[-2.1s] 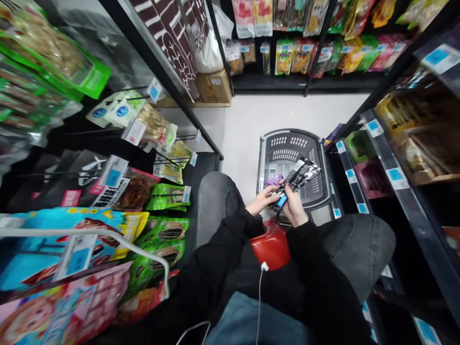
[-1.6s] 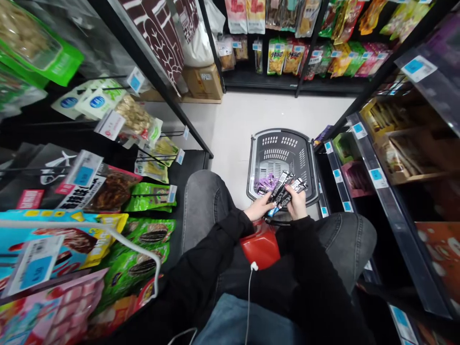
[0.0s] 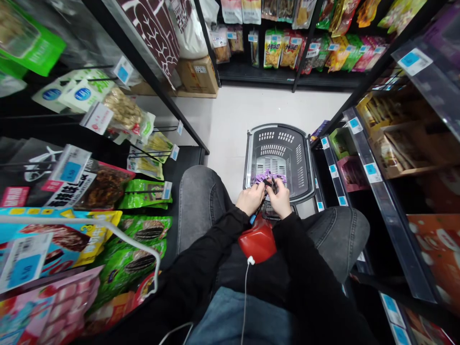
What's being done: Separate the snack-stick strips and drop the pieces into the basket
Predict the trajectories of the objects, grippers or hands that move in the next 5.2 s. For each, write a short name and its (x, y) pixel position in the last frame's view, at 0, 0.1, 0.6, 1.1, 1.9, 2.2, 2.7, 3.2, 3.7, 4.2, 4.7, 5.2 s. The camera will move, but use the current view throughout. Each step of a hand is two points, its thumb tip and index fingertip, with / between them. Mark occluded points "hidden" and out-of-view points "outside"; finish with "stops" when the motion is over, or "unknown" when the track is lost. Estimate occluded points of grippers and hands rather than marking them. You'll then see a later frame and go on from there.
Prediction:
bunch of black snack-stick packets: (263, 192) (263, 194) (259, 205) (261, 205) (254, 194) (264, 188) (275, 193) (269, 207) (268, 203) (266, 203) (268, 199) (273, 191)
left hand: (263, 191)/(263, 188) (262, 190)/(263, 188) (264, 185)/(263, 190) (264, 186)/(260, 187) (244, 173)/(240, 174) (246, 178)/(243, 171) (262, 195)/(258, 199) (271, 202)/(276, 206) (272, 202)/(273, 202) (273, 198)/(272, 205) (271, 196)/(268, 202) (273, 195)/(267, 198)
right hand: (268, 187)/(267, 182) (267, 187)/(266, 182) (269, 186)/(268, 181) (265, 190)/(268, 181) (256, 206)/(255, 200) (278, 190)/(277, 186) (290, 192)/(290, 187) (280, 192)/(284, 193) (281, 189)/(284, 193) (280, 189)/(282, 191) (280, 190)/(282, 188) (282, 183)/(283, 181)

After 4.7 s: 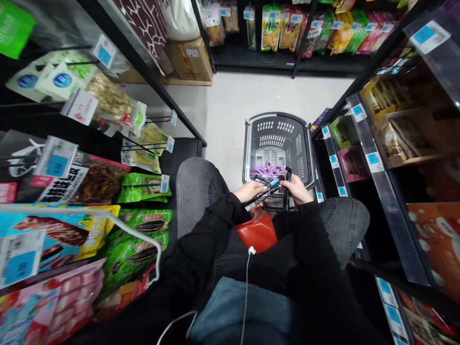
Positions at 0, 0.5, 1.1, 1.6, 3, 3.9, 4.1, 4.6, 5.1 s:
bunch of black snack-stick packets: (267, 191) (272, 182) (272, 181) (267, 191) (255, 178) (264, 177) (264, 177) (264, 178) (268, 174)
left hand: (271, 188)/(268, 194) (272, 186)/(267, 190) (270, 184)/(270, 184) (269, 181)/(268, 179) (243, 166)/(243, 164) (240, 177)/(246, 173) (242, 175)/(248, 171) (248, 178)/(250, 170) (253, 177)/(254, 170)
right hand: (280, 182)/(281, 180) (281, 175)/(283, 172) (276, 174)/(280, 174) (268, 179)/(270, 172) (272, 187)/(268, 180) (287, 178)/(284, 179) (289, 177)/(286, 176) (287, 180)/(287, 177) (291, 171)/(290, 172)

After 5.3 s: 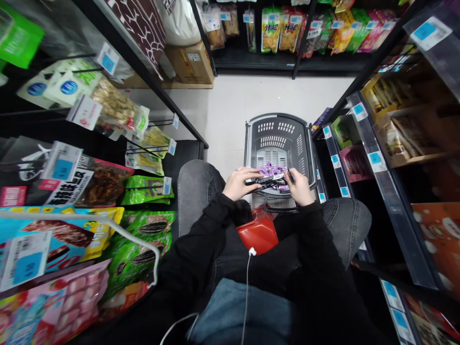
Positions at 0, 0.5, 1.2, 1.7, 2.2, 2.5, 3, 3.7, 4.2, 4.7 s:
bunch of black snack-stick packets: (267, 179) (271, 184) (268, 193) (271, 188) (283, 185) (283, 188) (285, 187) (281, 186) (279, 190) (258, 170)
left hand: (260, 185)/(262, 176) (263, 180)/(263, 182) (271, 197)/(270, 198) (275, 196)/(273, 192) (275, 205)/(280, 198) (273, 211)/(282, 198) (273, 207)/(280, 200) (276, 199)/(267, 199) (275, 207)/(275, 200) (258, 173)/(256, 171)
right hand: (285, 174)/(285, 176) (281, 175)/(281, 178) (283, 176)/(285, 174) (276, 177)/(279, 177) (297, 167)/(298, 171) (298, 167)/(299, 171) (296, 168)/(298, 171) (285, 170)/(289, 171) (289, 169)/(289, 173) (276, 180)/(277, 179)

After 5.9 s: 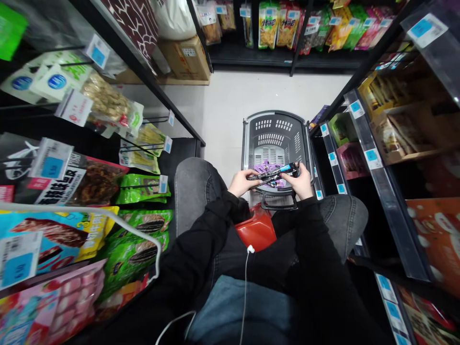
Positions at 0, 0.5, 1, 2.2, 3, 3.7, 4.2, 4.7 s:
bunch of black snack-stick packets: (273, 173) (276, 173) (264, 181) stops
strip of black snack-stick packets: hidden hidden hidden (277, 171) (264, 176) (258, 196) (259, 193) (265, 199)
left hand: (263, 182)/(260, 176) (258, 175)/(255, 169) (257, 177)/(257, 174) (264, 184)/(268, 173) (264, 182)/(264, 169) (261, 178)/(261, 177) (266, 178)/(261, 184) (271, 191)/(266, 188)
right hand: (282, 174)/(290, 169) (299, 170)/(300, 169) (285, 171)/(288, 174) (280, 170)/(282, 165) (265, 177)/(267, 173) (263, 178)/(259, 180) (270, 173)/(268, 181) (271, 173)/(273, 181)

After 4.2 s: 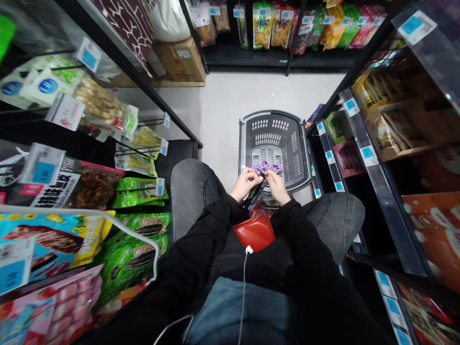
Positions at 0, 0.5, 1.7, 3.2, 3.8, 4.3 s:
strip of black snack-stick packets: (255, 194) (262, 199) (249, 169) (256, 162) (271, 177) (268, 178)
left hand: (263, 178)/(257, 184) (268, 190)/(263, 188) (255, 175)/(249, 167) (212, 154)/(213, 157) (266, 190)/(267, 185) (267, 191)/(264, 190)
right hand: (266, 173)/(265, 181) (267, 173)/(270, 181) (259, 185)/(259, 185) (269, 175)/(268, 179) (282, 168)/(283, 177) (277, 169)/(281, 167)

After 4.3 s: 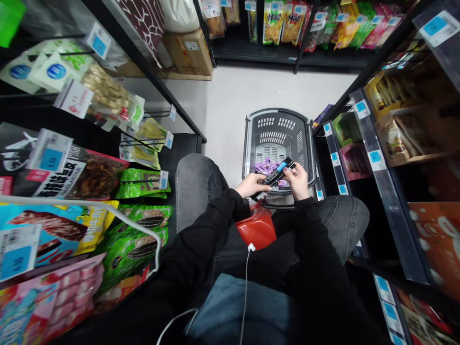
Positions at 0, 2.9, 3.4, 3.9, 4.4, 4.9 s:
strip of black snack-stick packets: (273, 176) (261, 172) (261, 172) (261, 172) hidden hidden
handful of black snack-stick packets: hidden outside outside outside (328, 142) (316, 165)
right hand: (284, 168)/(287, 166) outside outside outside (334, 181)/(357, 137) (342, 223)/(334, 204)

